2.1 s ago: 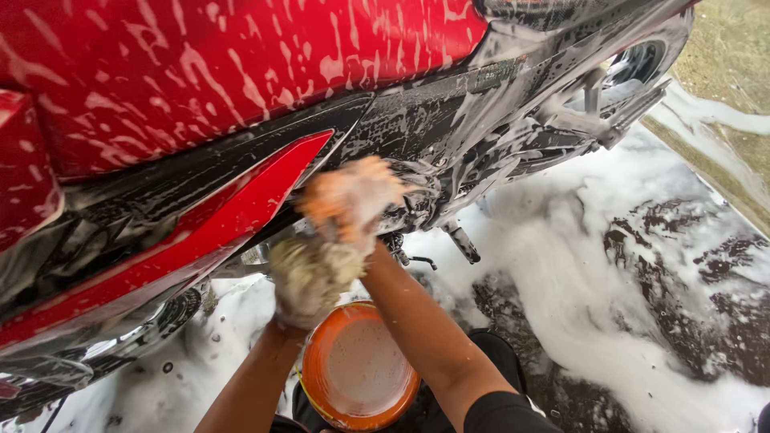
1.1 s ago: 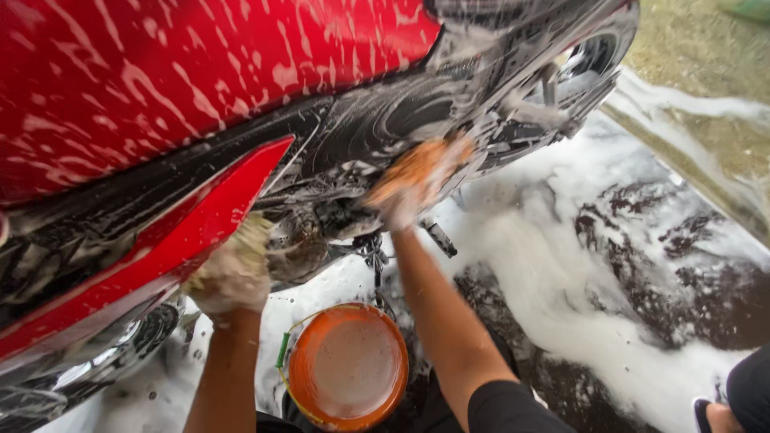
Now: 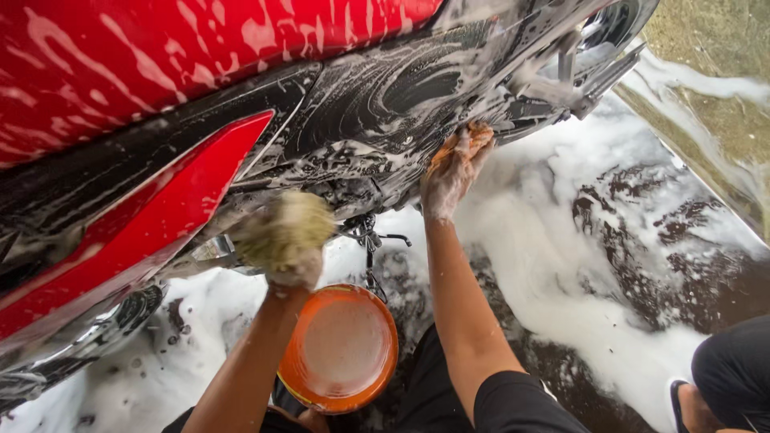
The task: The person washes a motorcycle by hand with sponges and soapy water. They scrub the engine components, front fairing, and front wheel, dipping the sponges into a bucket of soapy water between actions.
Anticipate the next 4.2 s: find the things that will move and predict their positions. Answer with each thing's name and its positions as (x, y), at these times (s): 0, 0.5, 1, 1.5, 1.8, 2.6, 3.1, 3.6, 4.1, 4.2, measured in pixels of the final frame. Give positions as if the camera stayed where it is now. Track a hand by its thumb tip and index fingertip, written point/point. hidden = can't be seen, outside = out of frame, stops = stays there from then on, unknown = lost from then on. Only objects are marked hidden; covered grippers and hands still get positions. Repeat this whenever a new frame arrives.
orange chenille wash sponge: (463, 147) (484, 155) (511, 180) (455, 214) (386, 222) (319, 216) (257, 212) (276, 208) (293, 194) (277, 205)
green chenille wash sponge: (286, 231) (321, 210) (323, 208) (270, 219) (284, 232) (229, 246) (251, 245) (237, 242) (226, 228) (237, 234)
left hand: (303, 225)/(303, 203) (333, 210)/(324, 189) (345, 217)/(338, 190) (283, 244)/(275, 214) (294, 246)/(295, 217) (248, 240)/(214, 229) (279, 235)/(238, 220) (260, 246)/(260, 226) (224, 226)/(204, 224) (239, 228)/(218, 228)
right hand: (458, 147)/(470, 130) (481, 149)/(486, 136) (491, 192)/(502, 181) (469, 218)/(453, 218) (382, 223)/(386, 227) (246, 197)/(250, 191) (265, 221)/(270, 217) (252, 240)/(235, 205) (282, 220)/(289, 201) (277, 231)/(273, 209)

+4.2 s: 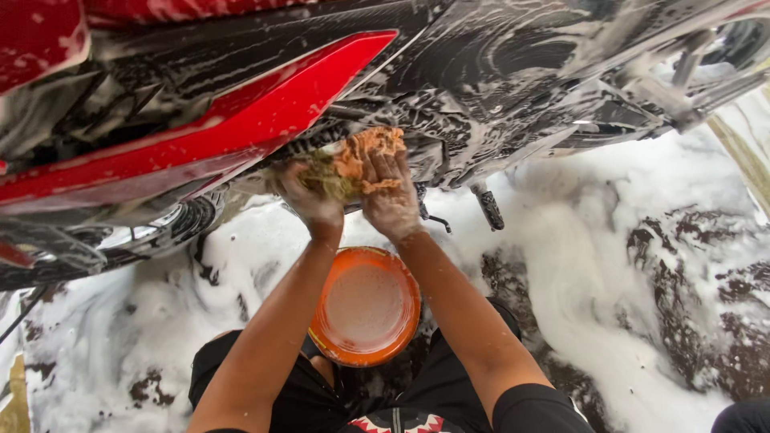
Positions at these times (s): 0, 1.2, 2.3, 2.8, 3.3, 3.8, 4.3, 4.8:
orange chenille wash sponge: (371, 156) (391, 202) (316, 177) (281, 172) (309, 160) (305, 169) (317, 197) (390, 193)
green chenille wash sponge: (325, 174) (352, 180) (246, 207) (255, 202) (228, 196) (266, 196) (290, 205) (342, 219)
left hand: (329, 169)/(310, 163) (348, 176)/(339, 160) (216, 189)/(230, 182) (237, 188)/(246, 182) (262, 201)/(252, 187) (263, 211)/(260, 205) (280, 208)/(287, 206) (315, 204)/(330, 200)
right hand: (363, 181)/(366, 159) (395, 194)/(388, 183) (292, 193)/(289, 184) (284, 226)/(275, 190) (257, 168)/(233, 158) (294, 178)/(280, 164) (319, 224)/(318, 213) (401, 191)/(387, 186)

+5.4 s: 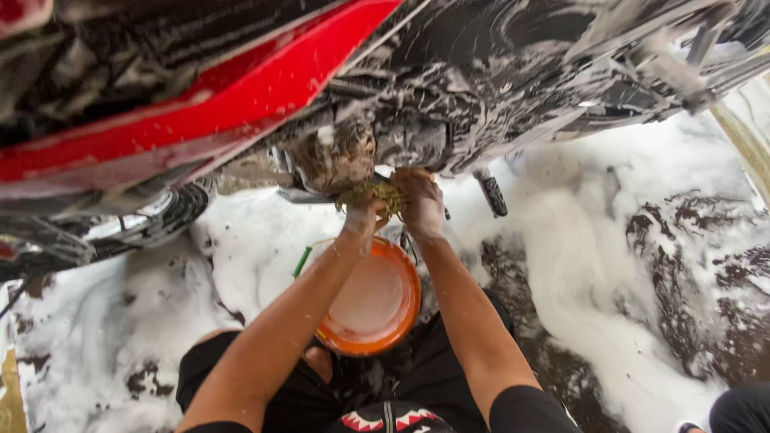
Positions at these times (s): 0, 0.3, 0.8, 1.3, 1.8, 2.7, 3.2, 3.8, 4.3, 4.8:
orange chenille wash sponge: (413, 178) (429, 187) (429, 186) (437, 183) (457, 223) (429, 105) (410, 99) (364, 63) (533, 78) (528, 91)
green chenille wash sponge: (371, 197) (384, 191) (394, 188) (389, 193) (378, 203) (374, 99) (370, 98) (288, 116) (305, 91) (334, 114)
left hand: (377, 193)/(381, 188) (393, 193)/(391, 188) (395, 191)/(393, 187) (386, 181)/(383, 178) (380, 182)/(380, 180) (379, 100)/(357, 86) (362, 96)/(353, 79) (301, 122)/(289, 97) (264, 73)/(252, 49) (330, 98)/(322, 80)
right hand: (411, 188)/(412, 177) (427, 188)/(430, 177) (424, 189)/(426, 183) (437, 191)/(435, 187) (467, 207)/(461, 205) (389, 120)/(393, 108) (403, 116)/(396, 103) (372, 57)/(372, 39) (514, 65)/(558, 59) (502, 83)/(537, 81)

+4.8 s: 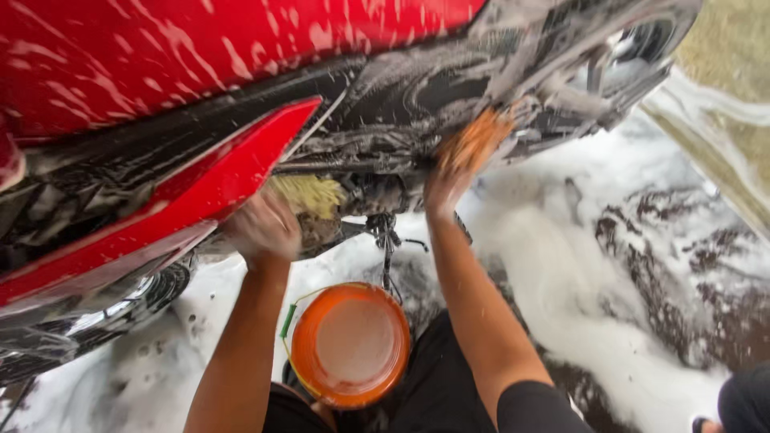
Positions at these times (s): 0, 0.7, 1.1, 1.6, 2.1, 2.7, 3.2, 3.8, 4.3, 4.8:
orange chenille wash sponge: (475, 141) (292, 169) (208, 201) (202, 206) (266, 190) (365, 195) (306, 197) (312, 170) (334, 217) (343, 200)
green chenille wash sponge: (303, 195) (215, 254) (167, 255) (159, 263) (151, 270) (239, 238) (251, 237) (262, 203) (296, 237) (277, 226)
left hand: (298, 182)/(289, 168) (185, 263)/(175, 233) (136, 264)/(143, 232) (115, 270)/(121, 241) (126, 268)/(130, 244) (233, 238)/(242, 228) (251, 237)/(255, 226) (254, 202)/(247, 191) (294, 226)/(300, 220) (280, 231)/(285, 225)
right hand: (451, 138)/(482, 131) (278, 192)/(302, 165) (215, 159)/(165, 172) (176, 199)/(160, 198) (230, 199)/(233, 181) (341, 212)/(348, 190) (267, 214)/(259, 189) (327, 169)/(319, 151) (337, 219)/(334, 212) (335, 214)/(337, 200)

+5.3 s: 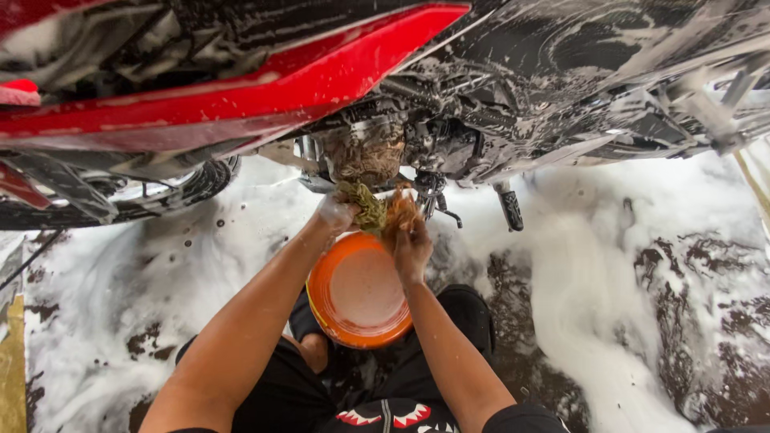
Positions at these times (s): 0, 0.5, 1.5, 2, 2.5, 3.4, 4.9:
orange chenille wash sponge: (401, 214) (390, 206) (366, 188) (358, 175) (383, 184) (396, 168) (447, 218)
green chenille wash sponge: (362, 206) (336, 242) (256, 156) (267, 154) (276, 153) (288, 131) (284, 185)
left hand: (356, 207)/(360, 197) (324, 244)/(330, 235) (251, 153)/(261, 143) (291, 160)/(291, 159) (265, 138)/(276, 135) (287, 150)/(298, 151) (273, 155)/(289, 160)
right hand: (401, 224)/(401, 219) (362, 313)/(363, 311) (362, 199)/(368, 185) (340, 182)/(346, 184) (380, 197)/(389, 185) (377, 181)/(383, 173) (457, 217)/(442, 207)

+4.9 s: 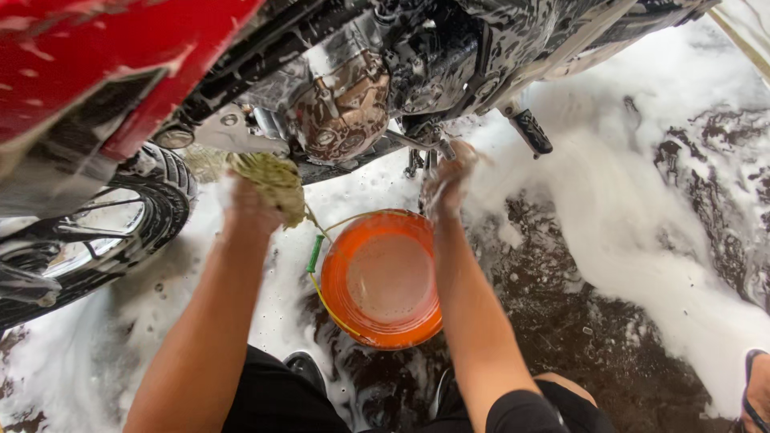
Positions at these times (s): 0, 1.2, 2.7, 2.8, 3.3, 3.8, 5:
orange chenille wash sponge: (455, 162) (435, 209) (454, 153) (445, 146) (432, 169) hidden (446, 172)
green chenille wash sponge: (272, 183) (394, 194) (401, 181) (399, 176) (400, 179) hidden (424, 229)
left hand: (248, 152)/(267, 153) (391, 164)/(384, 173) (386, 180)/(388, 172) (389, 180)/(386, 172) (396, 158)/(392, 152) (390, 145)/(387, 139) (418, 196)/(417, 192)
right hand: (465, 158)/(446, 154) (449, 204)/(451, 201) (456, 162)/(445, 154) (441, 172)/(439, 154) (433, 144)/(429, 142) (479, 114)/(455, 109) (452, 168)/(444, 161)

